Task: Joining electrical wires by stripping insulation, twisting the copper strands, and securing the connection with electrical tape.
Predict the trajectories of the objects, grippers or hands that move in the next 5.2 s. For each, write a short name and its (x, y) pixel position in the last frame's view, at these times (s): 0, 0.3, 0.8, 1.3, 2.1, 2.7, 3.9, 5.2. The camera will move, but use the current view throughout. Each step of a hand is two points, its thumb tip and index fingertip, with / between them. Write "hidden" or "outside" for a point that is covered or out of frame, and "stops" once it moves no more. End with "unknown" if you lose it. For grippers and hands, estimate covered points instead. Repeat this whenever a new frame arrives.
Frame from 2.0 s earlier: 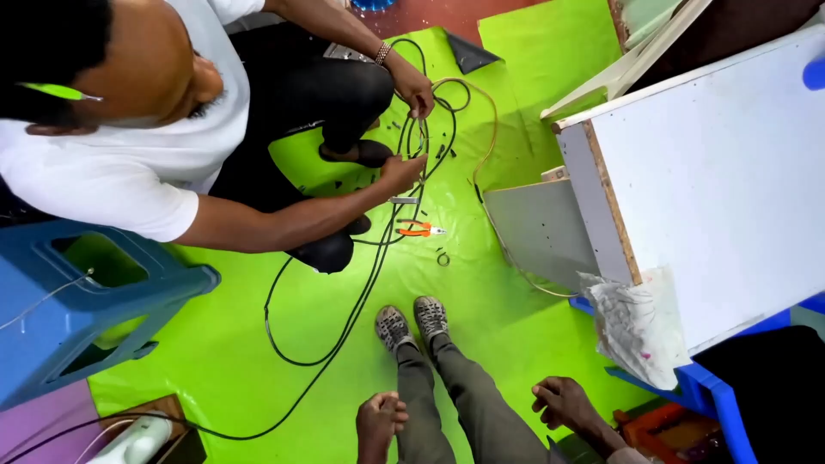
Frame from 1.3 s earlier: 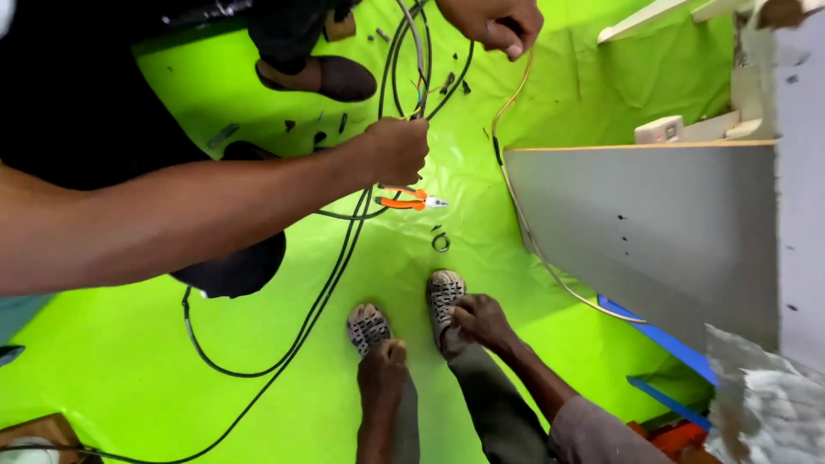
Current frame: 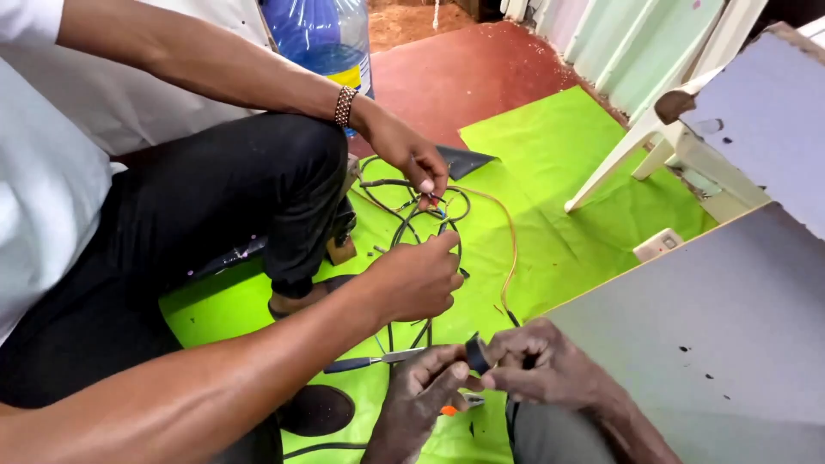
black electrical tape roll: (477, 354) (473, 400) (468, 361) (467, 370) (475, 390) (489, 408) (469, 374) (475, 353)
left hand: (433, 286)/(422, 285) (418, 274)/(422, 280) (406, 239)/(418, 259) (422, 238)/(421, 243) (430, 249)/(429, 252) (420, 222)/(427, 218) (430, 217)/(432, 220) (446, 234)/(443, 228)
right hand: (490, 386)/(507, 389) (486, 426)/(502, 413) (476, 370)/(482, 375) (480, 344)/(472, 322) (482, 366)/(490, 368) (482, 355)/(486, 359) (471, 346)/(469, 340) (456, 355)/(472, 358)

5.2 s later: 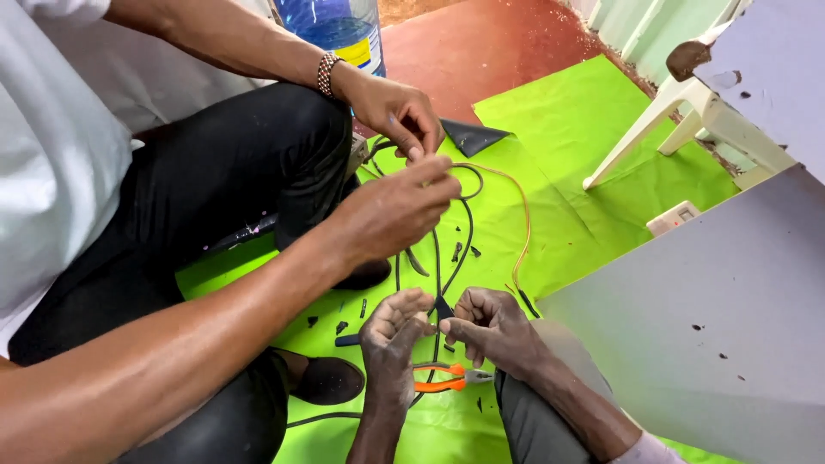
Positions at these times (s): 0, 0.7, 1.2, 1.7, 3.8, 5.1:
black electrical tape roll: (445, 317) (440, 318) (433, 331) (427, 316) (463, 231) (493, 256)
left hand: (429, 207)/(427, 202) (374, 185)/(384, 191) (363, 193)/(379, 193) (416, 318)/(416, 315) (370, 309)/(376, 311) (365, 182)/(377, 187)
right hand: (444, 326)/(461, 329) (446, 321)/(443, 303) (441, 327)/(444, 323) (430, 316)/(433, 316) (463, 214)/(461, 214) (496, 237)/(493, 234)

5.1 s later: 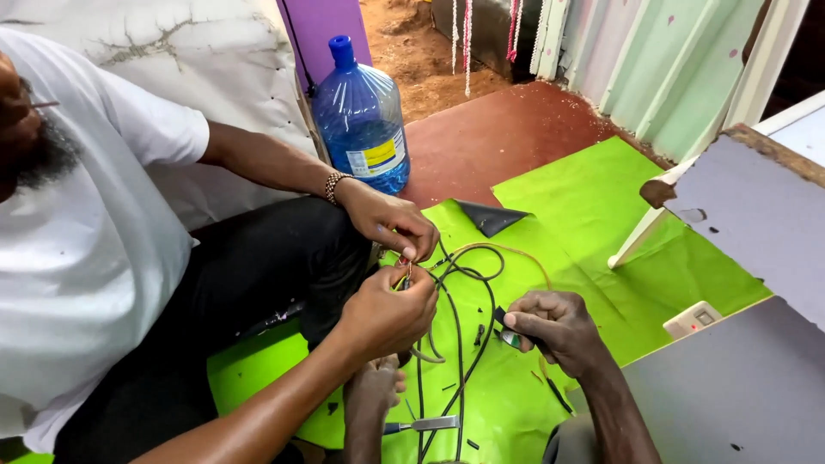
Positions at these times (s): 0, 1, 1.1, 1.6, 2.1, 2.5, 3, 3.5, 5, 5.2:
black electrical tape roll: (511, 338) (464, 295) (463, 289) (428, 271) (467, 281) (458, 327) (442, 343) (438, 356) (442, 291) (452, 276)
grey cable with exposed coloured wires: (410, 280) (410, 280) (414, 279) (387, 291) (392, 295) (396, 309) (404, 308) (399, 310) (408, 294) (413, 289)
left hand: (387, 263)/(399, 267) (413, 247)/(412, 252) (411, 267)/(411, 259) (394, 301)/(397, 264) (397, 275)/(401, 275) (399, 276)/(404, 273) (404, 285)/(397, 274) (396, 282)/(395, 274) (393, 275)/(409, 267) (403, 289)/(414, 268)
right hand: (513, 319)/(510, 316) (461, 283)/(462, 281) (456, 276)/(456, 273) (412, 261)/(414, 266) (457, 259)/(457, 257) (460, 303)/(450, 283) (437, 323)/(427, 278) (434, 328)/(423, 282) (433, 266)/(435, 250) (442, 240)/(443, 241)

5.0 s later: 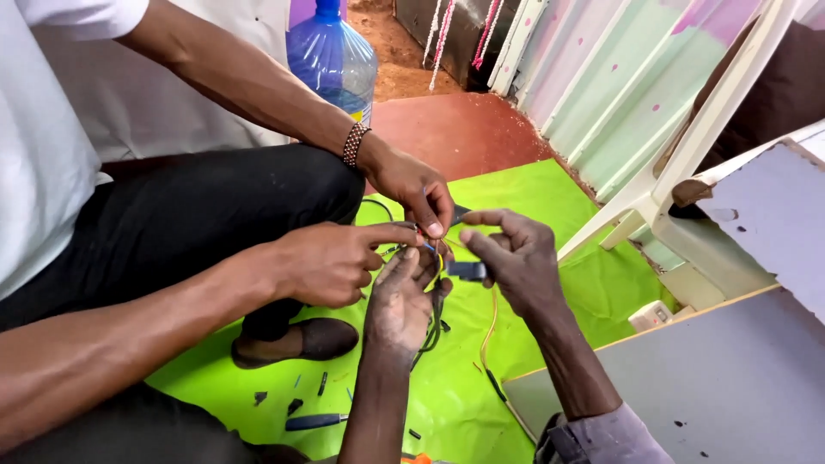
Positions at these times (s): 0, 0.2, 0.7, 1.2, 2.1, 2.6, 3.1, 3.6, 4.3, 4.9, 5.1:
black electrical tape roll: (474, 271) (486, 256) (465, 237) (454, 246) (466, 265) (478, 287) (493, 298) (509, 298) hidden hidden hidden
short strip of black tape: hidden hidden hidden hidden hidden hidden hidden hidden hidden (499, 334) (483, 343)
grey cable with exposed coloured wires: (436, 271) (441, 267) (433, 258) (432, 259) (431, 267) (435, 271) (438, 273) (463, 271) stops
left hand: (418, 250)/(430, 245) (427, 267)/(434, 248) (417, 235)/(431, 245) (427, 239)/(430, 249) (430, 249)/(434, 256) (432, 252)/(434, 259) (436, 253)/(436, 263) (495, 271)/(496, 268) (496, 281)/(494, 288) (500, 343)/(497, 341) (483, 351)/(481, 344)
right hand: (470, 242)/(469, 227) (482, 215)/(478, 219) (463, 200)/(470, 204) (443, 217)/(456, 231) (466, 262)/(466, 265) (463, 288)/(473, 288) (490, 285)/(481, 278) (497, 285)/(494, 285) (525, 275)/(525, 280) (496, 363)/(503, 355) (492, 403)/(498, 391)

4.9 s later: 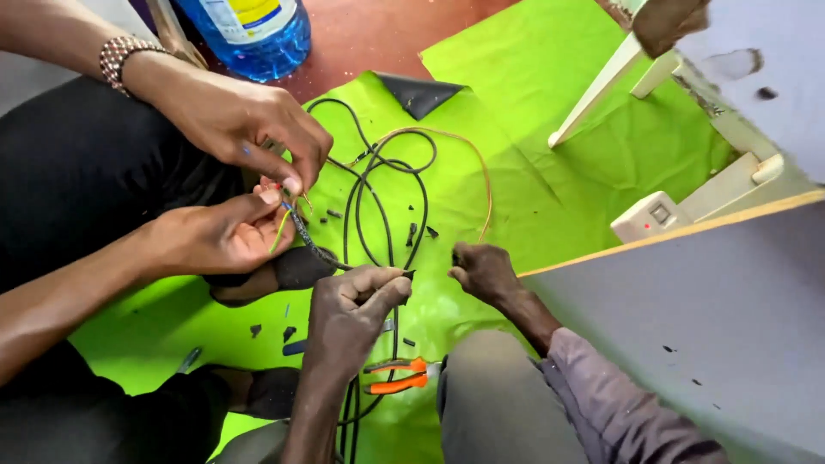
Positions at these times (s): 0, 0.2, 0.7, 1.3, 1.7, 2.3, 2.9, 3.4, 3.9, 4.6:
short strip of black tape: (406, 276) (394, 286) (387, 291) (389, 263) (385, 252) (397, 267) (388, 259) (402, 261) (386, 281) (310, 225)
grey cable with exposed coloured wires: (303, 232) (303, 232) (303, 232) (303, 232) (303, 232) (303, 232) (303, 232) (303, 232) (303, 232) (251, 271)
left hand: (404, 289)/(407, 283) (391, 297)/(394, 285) (384, 294)/(383, 278) (359, 267)/(385, 255) (356, 264)/(397, 252) (373, 272)/(385, 266) (377, 274)/(389, 266) (386, 273)/(382, 251) (371, 279)/(374, 272) (228, 265)/(218, 255)
right hand: (454, 272)/(460, 263) (465, 302)/(469, 290) (465, 302)/(470, 267) (422, 280)/(418, 254) (393, 261)/(388, 251) (407, 254)/(404, 259) (398, 264)/(390, 258) (416, 260)/(410, 262) (395, 276)/(393, 282) (316, 221)/(315, 229)

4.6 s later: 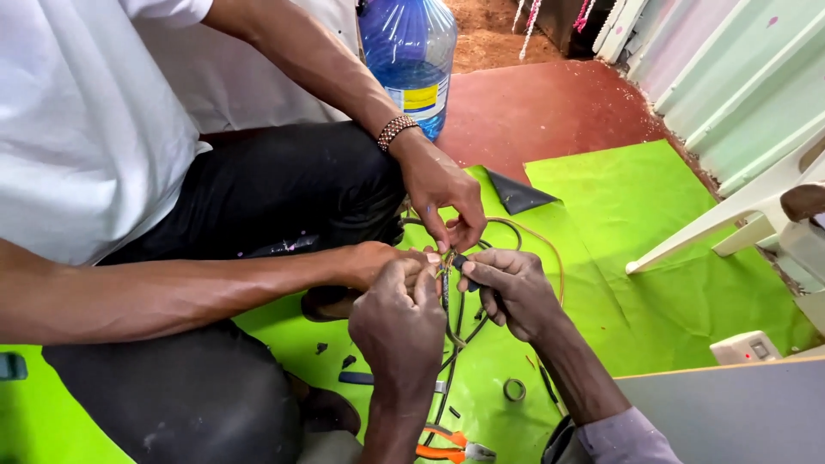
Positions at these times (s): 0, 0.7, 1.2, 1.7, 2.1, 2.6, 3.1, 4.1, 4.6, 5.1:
left hand: (426, 274)/(421, 264) (441, 292)/(433, 259) (445, 267)/(447, 268) (450, 279)/(445, 263) (451, 277)/(440, 257) (440, 261)/(436, 256) (442, 261)/(445, 265) (448, 266)/(456, 267) (448, 269)/(455, 269) (453, 275)/(462, 268)

